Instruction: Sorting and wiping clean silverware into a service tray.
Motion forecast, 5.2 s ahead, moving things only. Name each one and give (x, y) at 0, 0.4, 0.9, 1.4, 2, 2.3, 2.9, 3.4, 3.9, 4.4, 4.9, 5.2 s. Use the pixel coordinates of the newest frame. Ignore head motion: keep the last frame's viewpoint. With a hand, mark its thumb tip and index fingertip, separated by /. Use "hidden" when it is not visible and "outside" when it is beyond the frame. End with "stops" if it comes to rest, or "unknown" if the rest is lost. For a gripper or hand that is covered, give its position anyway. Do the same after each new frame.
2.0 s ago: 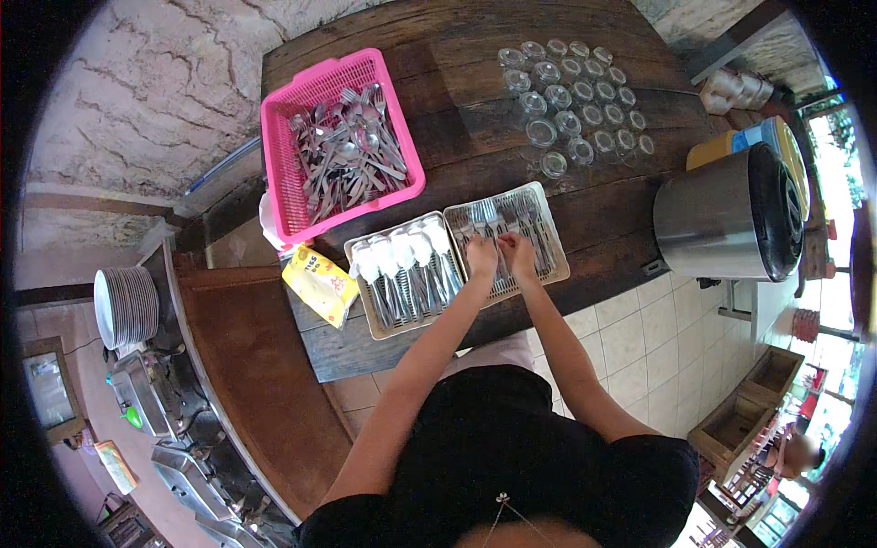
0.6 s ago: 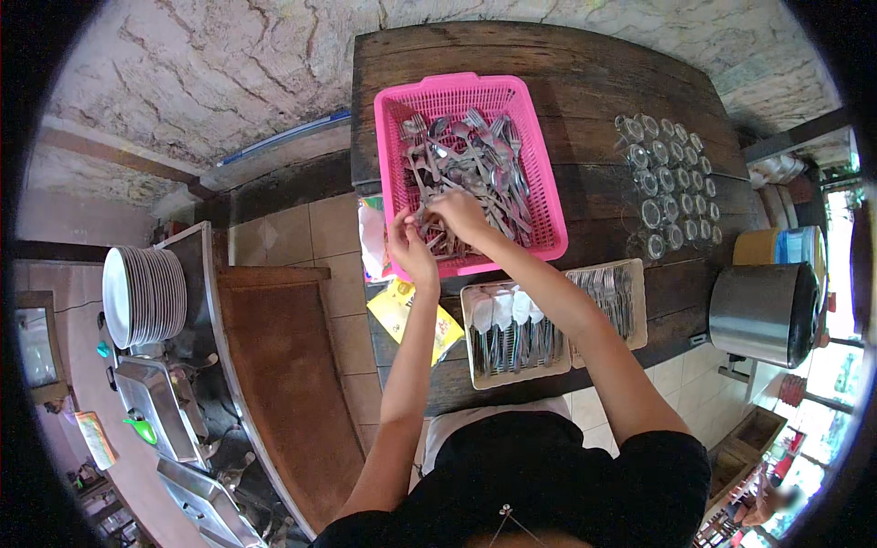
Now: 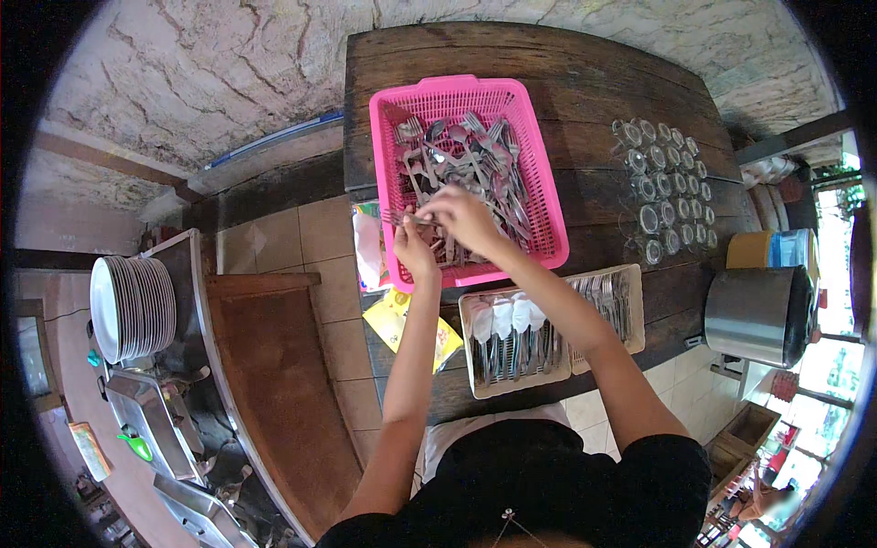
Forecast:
silver fork: (422, 222) (439, 227) (454, 223) (536, 281) (585, 321) (568, 305) (581, 306) hidden hidden hidden hidden hidden
silver fork: hidden (505, 156) (513, 160) (580, 253) (602, 317) (589, 312) (583, 309) hidden hidden hidden hidden hidden
silver fork: hidden hidden hidden hidden hidden hidden hidden hidden hidden (476, 195) (452, 192) (461, 198)
left hand: (408, 216)/(416, 208) (419, 217)/(425, 211) (424, 214)/(428, 206) (523, 263)/(526, 264) (580, 311)/(581, 311) (563, 285)/(560, 283) (576, 295)/(569, 282) (567, 261)/(574, 251) (470, 175)/(470, 168) (476, 168)/(473, 164) (436, 182)/(437, 176) (444, 186)/(445, 180)
right hand: (447, 209)/(432, 203) (509, 144)/(514, 138) (513, 139)/(519, 129) (585, 233)/(586, 227) (603, 298)/(604, 295) (593, 287)/(594, 284) (584, 280)/(588, 278) (585, 267)/(590, 257) (502, 165)/(504, 150) (480, 162)/(484, 157) (489, 158)/(486, 150) (497, 174)/(499, 168)

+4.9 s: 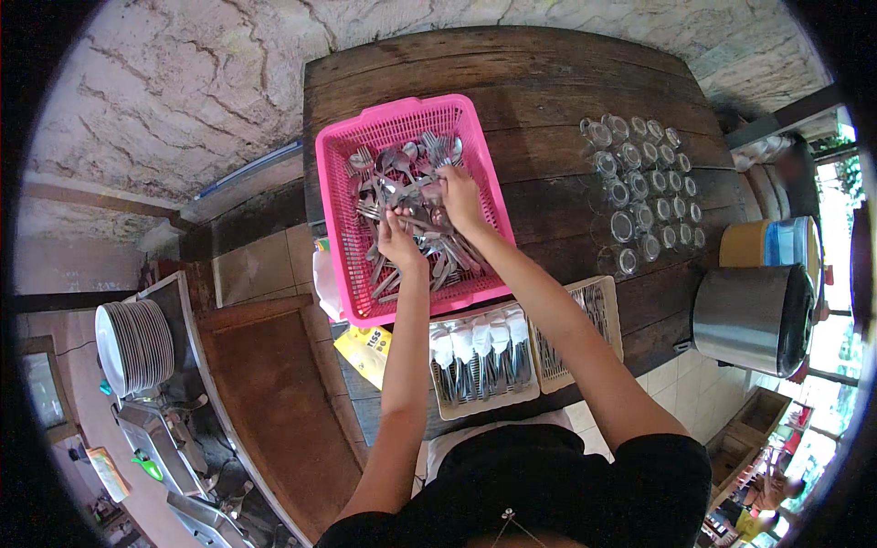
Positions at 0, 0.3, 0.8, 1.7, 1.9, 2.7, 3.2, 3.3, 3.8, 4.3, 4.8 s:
silver fork: (406, 221) (415, 226) (434, 247) (553, 351) (555, 339) (557, 311) hidden hidden hidden hidden hidden
silver fork: (444, 173) (447, 181) (459, 193) (569, 332) (569, 324) (570, 319) hidden hidden hidden hidden hidden
white paper tissue: hidden hidden hidden hidden hidden hidden hidden hidden (377, 336) (381, 330) (386, 352)
left hand: (388, 213)/(390, 205) (396, 216)/(399, 209) (408, 240)/(412, 231) (549, 332)/(549, 331) (550, 324)/(542, 317) (555, 310)/(550, 303) (531, 335)/(535, 325) (487, 350)/(492, 339) (388, 355)/(377, 344) (392, 349)/(387, 343) (374, 367)/(354, 360)
right hand: (440, 182)/(436, 173) (457, 192)/(459, 186) (458, 199)/(462, 191) (568, 333)/(571, 328) (571, 322)/(573, 317) (567, 325)/(570, 316) (545, 339)/(545, 333) (516, 348)/(515, 344) (396, 368)/(391, 362) (402, 342)/(397, 335) (393, 344)/(398, 341)

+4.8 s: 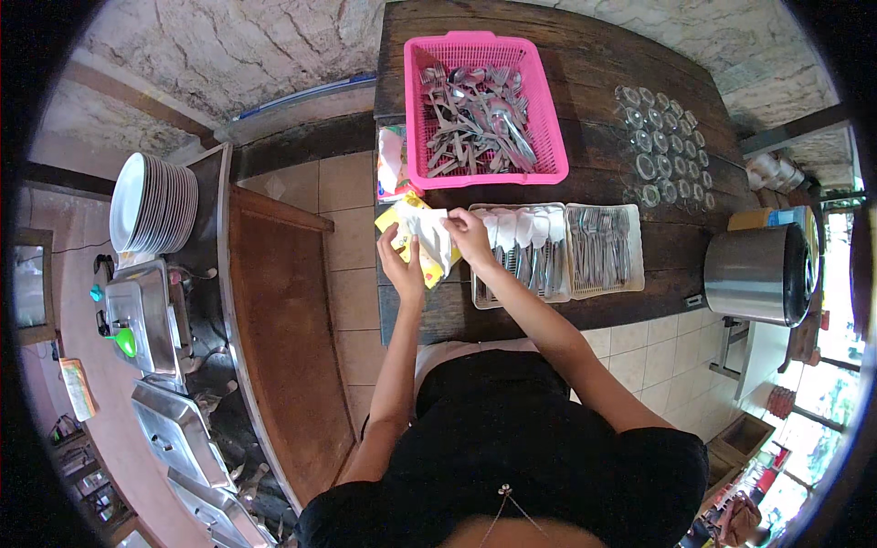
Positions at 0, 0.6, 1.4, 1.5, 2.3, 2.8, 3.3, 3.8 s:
white paper tissue: (429, 233) (471, 236) (481, 232) (488, 238) (474, 237) (497, 247) (528, 233) (527, 238)
left hand: (419, 238)/(401, 227) (464, 247)/(457, 227) (480, 253)/(473, 224) (478, 254)/(478, 226) (431, 240)/(432, 232) (424, 245)/(433, 234) (483, 261)/(476, 209) (506, 253)/(507, 263)
right hand: (440, 222)/(444, 223) (485, 214)/(482, 215) (488, 239)/(494, 230) (492, 238)/(498, 233) (518, 235)/(514, 223) (544, 227)/(543, 221) (550, 221)/(546, 218) (576, 199)/(578, 192)

